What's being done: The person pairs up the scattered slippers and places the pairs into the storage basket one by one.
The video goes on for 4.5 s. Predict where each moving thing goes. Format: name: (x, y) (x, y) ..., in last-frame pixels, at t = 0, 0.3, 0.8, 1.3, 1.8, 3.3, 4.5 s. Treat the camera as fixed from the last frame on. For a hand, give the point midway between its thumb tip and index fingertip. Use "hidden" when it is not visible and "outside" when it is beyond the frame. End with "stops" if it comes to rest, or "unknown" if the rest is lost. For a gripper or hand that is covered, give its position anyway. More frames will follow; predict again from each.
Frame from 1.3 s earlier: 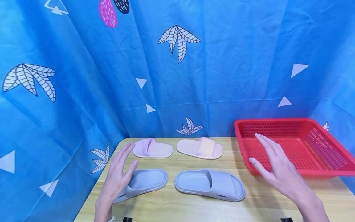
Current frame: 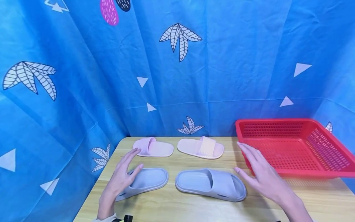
left hand: (138, 158) (138, 161) (138, 165) (137, 170) (137, 173) (135, 181) (133, 183)
right hand: (234, 157) (230, 159) (225, 164) (220, 169) (219, 172) (215, 186) (214, 187)

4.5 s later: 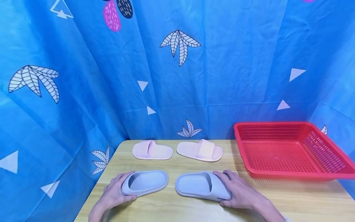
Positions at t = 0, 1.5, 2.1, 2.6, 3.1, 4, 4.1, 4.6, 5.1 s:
gray slipper: (139, 184) (144, 159) (152, 152) (155, 144) (159, 141) (168, 138) (169, 139) (173, 140) (173, 140)
gray slipper: (210, 186) (218, 161) (230, 154) (239, 146) (248, 140) (254, 139) (254, 139) (253, 139) (251, 140)
left hand: (133, 185) (135, 161) (141, 154) (144, 147) (148, 144) (157, 142) (158, 142) (162, 143) (163, 143)
right hand: (213, 188) (231, 165) (246, 158) (253, 152) (264, 149) (271, 147) stops

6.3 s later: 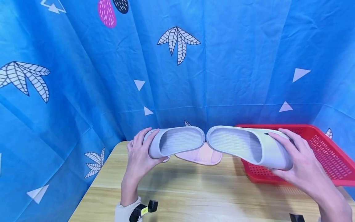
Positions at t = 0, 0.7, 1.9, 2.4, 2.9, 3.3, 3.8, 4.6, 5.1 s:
gray slipper: (173, 142) (177, 142) (183, 146) (184, 147) (185, 148) (186, 149) (185, 150) (182, 151) (180, 152)
gray slipper: (250, 146) (246, 148) (240, 151) (236, 151) (235, 152) (234, 154) (230, 154) (224, 155) (222, 156)
left hand: (161, 145) (166, 146) (173, 149) (175, 149) (176, 150) (178, 151) (178, 151) (179, 152) (182, 153)
right hand: (269, 155) (264, 156) (257, 158) (248, 157) (251, 159) (251, 159) (246, 157) (241, 158) (239, 160)

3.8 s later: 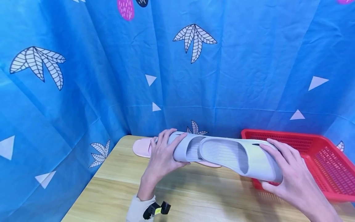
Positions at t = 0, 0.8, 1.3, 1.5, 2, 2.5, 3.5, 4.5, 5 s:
gray slipper: (194, 149) (190, 150) (188, 151) (188, 151) (191, 153) (191, 153) (192, 154) (194, 155) (196, 156)
gray slipper: (241, 157) (236, 158) (233, 159) (233, 159) (228, 160) (227, 160) (225, 161) (223, 161) (221, 162)
left hand: (186, 150) (188, 151) (190, 152) (191, 152) (193, 154) (193, 155) (194, 155) (196, 156) (199, 158)
right hand: (258, 162) (254, 163) (251, 165) (250, 165) (244, 164) (244, 168) (240, 165) (237, 166) (234, 167)

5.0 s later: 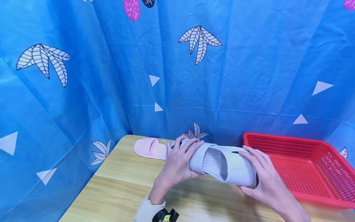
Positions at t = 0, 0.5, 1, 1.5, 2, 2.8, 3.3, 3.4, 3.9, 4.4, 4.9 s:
left hand: (201, 159) (202, 159) (205, 161) (206, 162) (208, 164) (205, 162) (203, 160) (202, 160) (202, 159) stops
right hand: (236, 169) (238, 169) (233, 169) (232, 169) (234, 169) (233, 171) (242, 168) (245, 169) (265, 174) (280, 180) (291, 186)

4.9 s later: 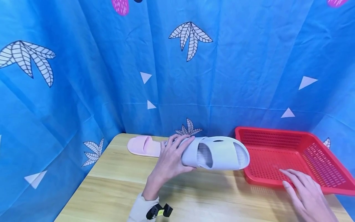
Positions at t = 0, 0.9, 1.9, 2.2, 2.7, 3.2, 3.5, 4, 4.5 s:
gray slipper: (192, 153) (202, 156) (232, 146) (242, 144) (258, 146) (271, 149) (274, 152) (278, 158) (280, 165)
gray slipper: (214, 154) (225, 155) (255, 143) (266, 143) (283, 147) (296, 150) (299, 155) (301, 161) (305, 170)
left hand: (193, 154) (203, 156) (232, 146) (241, 144) (256, 146) (265, 148) (269, 152) (272, 158) (273, 166)
right hand: (280, 177) (286, 182) (288, 184) stops

